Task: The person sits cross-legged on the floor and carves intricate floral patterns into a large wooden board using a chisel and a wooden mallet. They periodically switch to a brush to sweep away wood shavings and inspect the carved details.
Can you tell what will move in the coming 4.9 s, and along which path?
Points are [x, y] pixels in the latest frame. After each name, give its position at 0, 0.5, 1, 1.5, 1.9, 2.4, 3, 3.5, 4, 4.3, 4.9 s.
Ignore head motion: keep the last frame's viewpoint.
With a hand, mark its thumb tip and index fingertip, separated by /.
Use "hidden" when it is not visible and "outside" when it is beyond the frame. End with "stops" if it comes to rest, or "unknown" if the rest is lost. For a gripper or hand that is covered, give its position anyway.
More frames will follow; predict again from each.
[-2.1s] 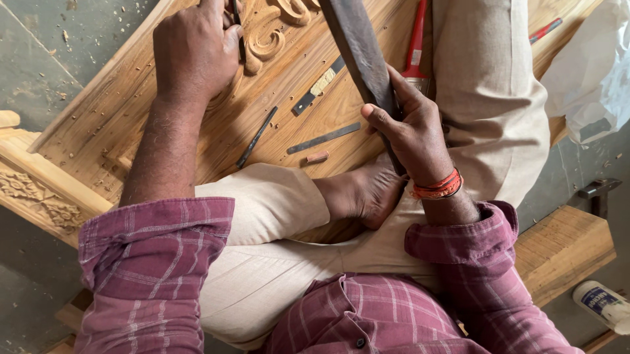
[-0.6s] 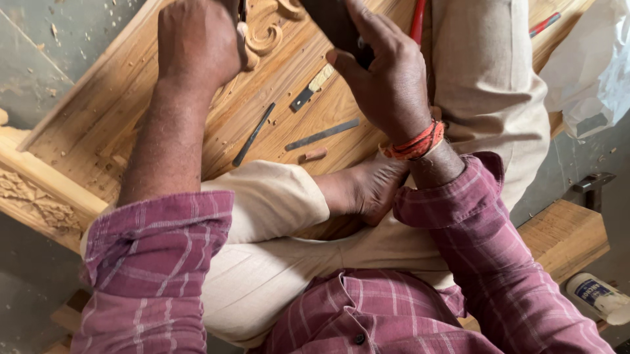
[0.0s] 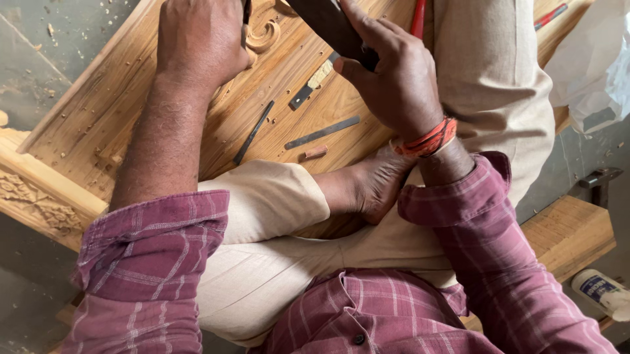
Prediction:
dark wooden mallet bar: [332, 24] [339, 26] [379, 36] [413, 140] [432, 91] [442, 33] [444, 41] stops
thin dark metal chisel: [246, 12] [245, 15] [186, 69] [12, 158] [185, 145] [320, 135] [312, 132] stops
small folded piece of sandpaper: [314, 152] [314, 152] [314, 152] [314, 152] [314, 152] [314, 152] [267, 101] [220, 50] [232, 33] [237, 43] [236, 21]
left hand: [234, 40]/[226, 13] [239, 43]/[232, 6] [188, 76]/[186, 57] [33, 121]/[28, 115] [228, 134]/[231, 120] [280, 131]/[283, 125] [289, 105]/[282, 104] [238, 63]/[229, 45] [238, 38]/[234, 29] [244, 34]/[240, 28] [245, 24]/[244, 14]
right hand: [336, 65]/outside [341, 66]/outside [382, 85]/[388, 40] [395, 137]/[396, 131] [388, 109]/[401, 86] [391, 78]/[429, 48] [393, 77]/[427, 44] [395, 74]/[430, 41] [394, 77]/[432, 38] stops

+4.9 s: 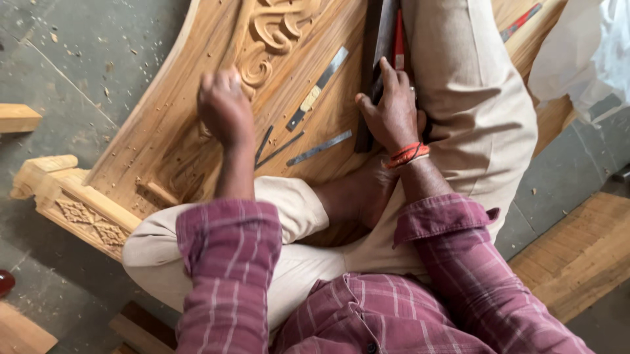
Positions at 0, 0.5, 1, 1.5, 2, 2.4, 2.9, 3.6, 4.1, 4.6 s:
small folded piece of sandpaper: [236, 79] [239, 99] [236, 85] [241, 95] [229, 103] [220, 109] [232, 99] hidden hidden hidden
left hand: [236, 81]/[234, 74] [236, 88]/[236, 82] [236, 101]/[238, 92] [239, 97]/[237, 90] [234, 117]/[235, 111] [215, 109]/[213, 102] [228, 107]/[228, 99] [233, 85]/[232, 81] [236, 80]/[235, 76] [236, 79]/[235, 76]

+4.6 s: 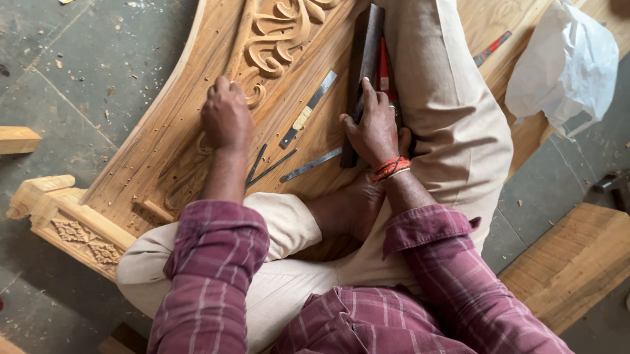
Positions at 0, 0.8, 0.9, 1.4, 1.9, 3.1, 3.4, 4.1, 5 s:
small folded piece of sandpaper: hidden hidden hidden hidden [280, 191] [231, 135] [222, 124] [223, 127] [214, 120]
left hand: [231, 96]/[231, 94] [230, 87]/[230, 84] [231, 79]/[233, 79] [244, 72]/[243, 72] [280, 201]/[278, 186] outside outside outside outside
right hand: [344, 119]/[368, 77] [342, 119]/[370, 76] [342, 120]/[368, 77] [346, 117]/[371, 73] [283, 196]/[275, 182] [251, 157]/[253, 155] [228, 126]/[226, 120] [231, 127]/[227, 126] [218, 126]/[216, 126]

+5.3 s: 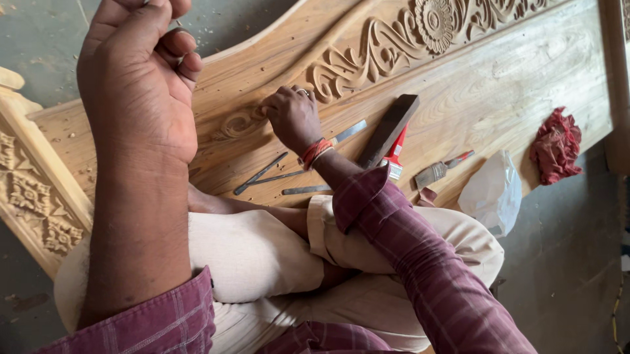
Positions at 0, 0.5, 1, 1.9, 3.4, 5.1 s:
left hand: outside [162, 2]/[151, 13] [168, 4]/[157, 16] [169, 5]/[164, 4] [167, 8]/[162, 12] [153, 20]/[160, 44]
right hand: [268, 108]/[267, 109] [269, 109]/[272, 109] [267, 112]/[268, 111] [286, 96]/[279, 98] [292, 103]/[287, 107] [277, 111]/[281, 112]

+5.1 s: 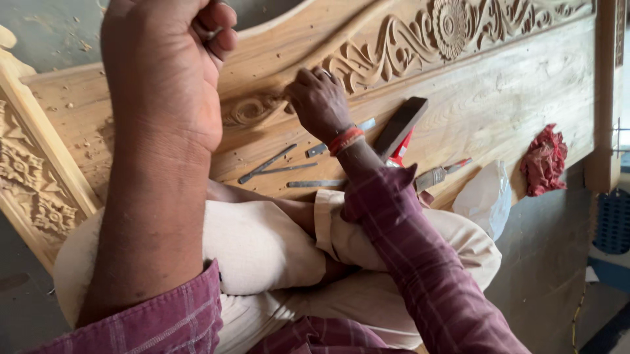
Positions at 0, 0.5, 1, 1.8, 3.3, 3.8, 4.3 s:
right hand: [282, 96]/[286, 97] [267, 97]/[279, 97] [264, 97]/[277, 104] [268, 91]/[278, 99] [263, 88]/[279, 96] [264, 95]/[277, 98] [272, 98]/[284, 98]

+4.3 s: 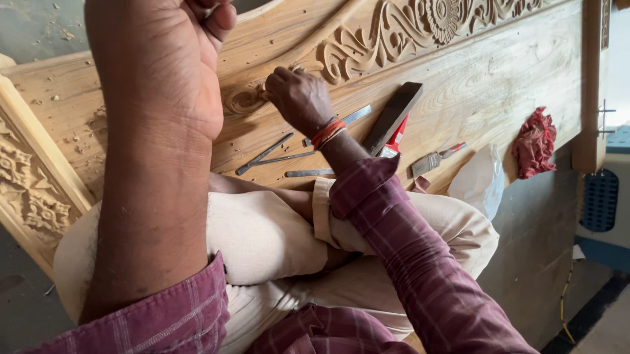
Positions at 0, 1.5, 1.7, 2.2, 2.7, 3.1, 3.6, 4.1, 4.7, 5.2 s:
small folded piece of sandpaper: [263, 90] hidden hidden outside outside outside outside outside hidden hidden
red-handled paintbrush: [394, 141] [416, 70] [329, 80] [298, 104] [416, 131] [422, 155] [345, 77] [358, 59] [299, 78] [290, 56]
left hand: outside outside outside outside [304, 13]/[292, 34] outside outside outside outside outside
right hand: [264, 90]/[276, 90] [405, 66]/[417, 47] [308, 63]/[311, 49] [280, 97]/[280, 77] [402, 106]/[399, 87] [401, 119]/[398, 99] [336, 59]/[333, 55] [337, 55]/[359, 27] [289, 83]/[286, 64] [274, 74]/[272, 62]

